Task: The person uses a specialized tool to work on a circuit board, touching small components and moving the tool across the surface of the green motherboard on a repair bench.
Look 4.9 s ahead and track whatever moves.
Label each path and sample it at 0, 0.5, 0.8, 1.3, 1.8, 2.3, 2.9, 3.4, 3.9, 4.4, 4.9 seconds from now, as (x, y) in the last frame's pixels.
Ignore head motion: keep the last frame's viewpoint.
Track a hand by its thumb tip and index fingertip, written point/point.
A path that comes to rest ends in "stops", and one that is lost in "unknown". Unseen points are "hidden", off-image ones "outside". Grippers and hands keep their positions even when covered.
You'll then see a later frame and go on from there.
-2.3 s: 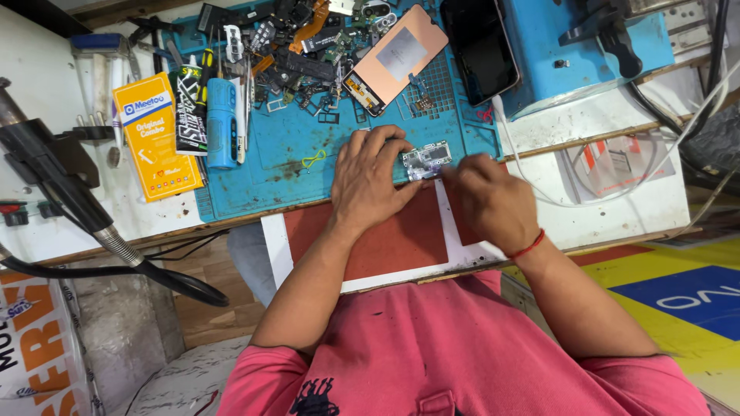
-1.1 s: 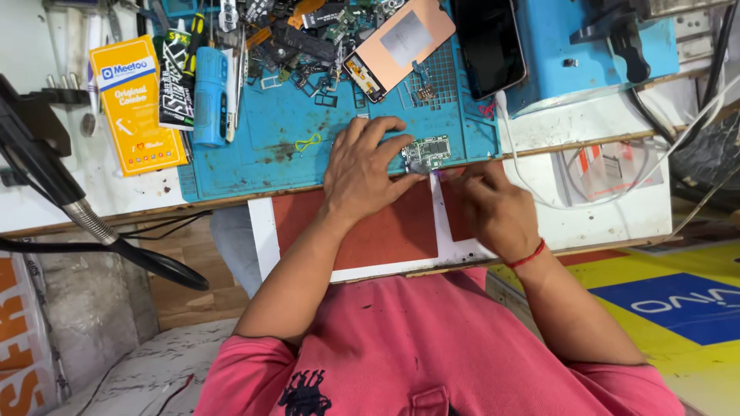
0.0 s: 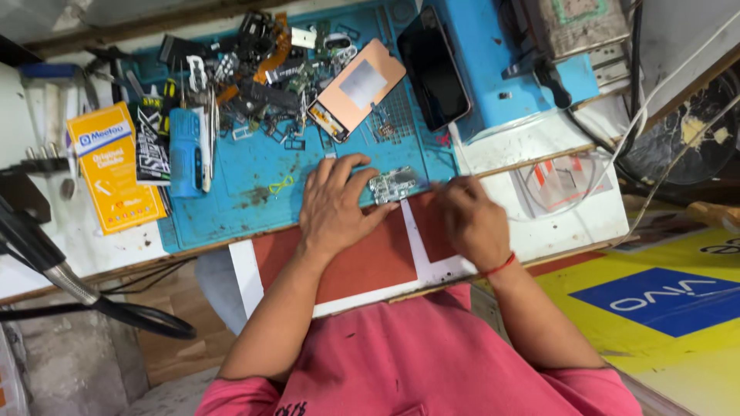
purple-handled cleaning brush: (425, 187) (409, 200) (415, 200) (420, 189) (434, 180) (419, 199) (413, 200) (406, 196) (409, 203) (413, 187) (406, 197)
right hand: (446, 203)/(436, 196) (431, 219)/(418, 206) (439, 213)/(424, 205) (429, 199)/(426, 202) (457, 196)/(440, 188) (437, 230)/(428, 206) (422, 232)/(417, 208) (419, 228)/(414, 201) (423, 235)/(413, 210) (432, 217)/(422, 192) (436, 227)/(412, 192)

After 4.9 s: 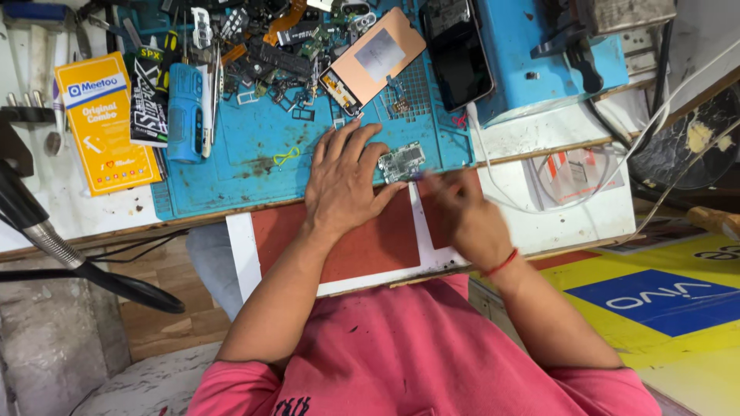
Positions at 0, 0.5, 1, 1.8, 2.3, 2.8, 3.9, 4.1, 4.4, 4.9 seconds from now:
purple-handled cleaning brush: (419, 176) (410, 187) (414, 187) (436, 164) (419, 177) (416, 179) (436, 166) (422, 183) (436, 163) (440, 174)
right hand: (447, 208)/(426, 170) (434, 216)/(419, 190) (449, 215)/(427, 187) (465, 192)/(442, 164) (463, 204)/(433, 178) (444, 210)/(425, 183) (463, 197)/(443, 169) (461, 209)/(433, 184) (469, 192)/(447, 165) (480, 195)/(451, 173)

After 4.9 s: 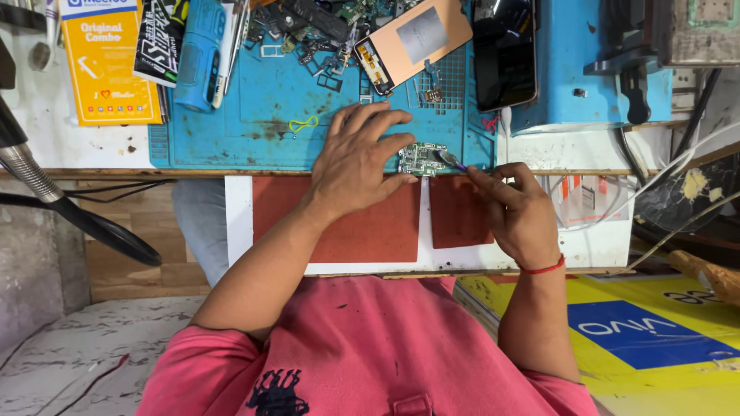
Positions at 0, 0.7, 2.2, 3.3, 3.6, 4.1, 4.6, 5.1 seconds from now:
purple-handled cleaning brush: (459, 166) (425, 175) (440, 171) (446, 159) (423, 176) (417, 180) (428, 172) (447, 157)
right hand: (494, 197)/(471, 168) (472, 204)/(439, 183) (452, 216)/(449, 177) (459, 202)/(454, 167) (444, 215)/(431, 186) (443, 216)/(427, 189) (455, 213)/(439, 178) (469, 192)/(456, 159)

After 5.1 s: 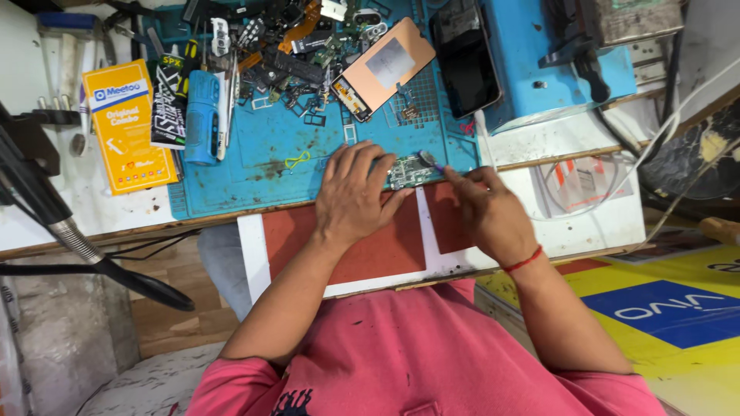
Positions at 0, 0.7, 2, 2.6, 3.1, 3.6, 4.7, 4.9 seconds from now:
purple-handled cleaning brush: (438, 168) (418, 179) (420, 178) (440, 165) (412, 179) (424, 183) (436, 164) (443, 159)
right hand: (465, 196)/(447, 168) (444, 209)/(427, 178) (452, 202)/(430, 180) (469, 189)/(442, 160) (438, 202)/(423, 180) (455, 212)/(434, 184) (461, 197)/(445, 167) (469, 191)/(453, 159)

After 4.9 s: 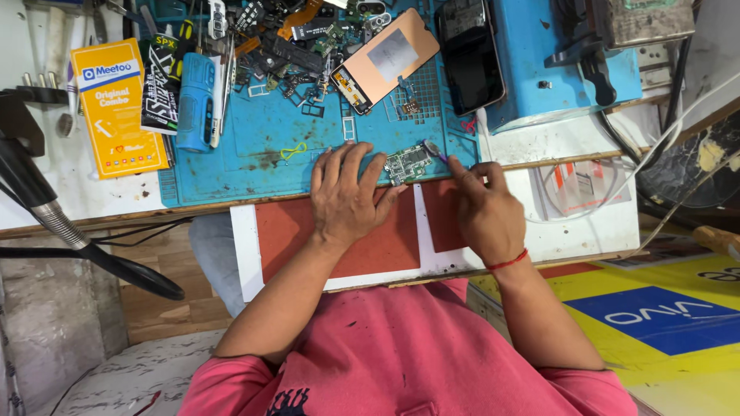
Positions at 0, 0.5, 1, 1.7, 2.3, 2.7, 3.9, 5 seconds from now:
purple-handled cleaning brush: (443, 157) (419, 174) (427, 172) (450, 160) (424, 168) (408, 184) (430, 175) (408, 176)
left hand: (404, 187)/(382, 156) (392, 207)/(353, 149) (264, 147)/(259, 125) (409, 180)/(394, 154) (402, 188)/(379, 152) (399, 188)/(382, 156) (404, 191)/(389, 161) (402, 181)/(385, 150)
right hand: (467, 190)/(453, 158) (444, 198)/(426, 175) (450, 202)/(437, 176) (475, 191)/(458, 162) (444, 201)/(428, 172) (436, 211)/(413, 186) (443, 205)/(426, 176) (436, 197)/(421, 170)

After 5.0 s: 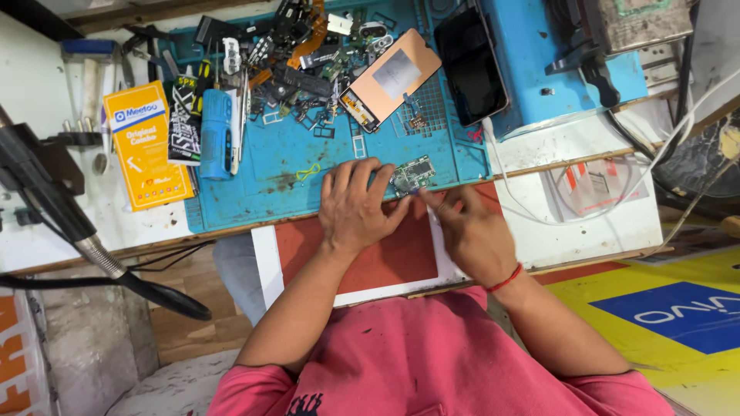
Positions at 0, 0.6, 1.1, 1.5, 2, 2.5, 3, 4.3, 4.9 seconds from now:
purple-handled cleaning brush: (414, 191) (437, 167) (421, 177) (416, 185) (424, 189) (423, 194) (422, 176) (404, 187) (427, 167)
right hand: (443, 210)/(426, 185) (454, 208)/(439, 179) (436, 208)/(420, 183) (436, 208)/(424, 184) (451, 211)/(432, 184) (443, 232)/(432, 193) (432, 210)/(425, 181) (440, 205)/(412, 183) (450, 197)/(429, 171)

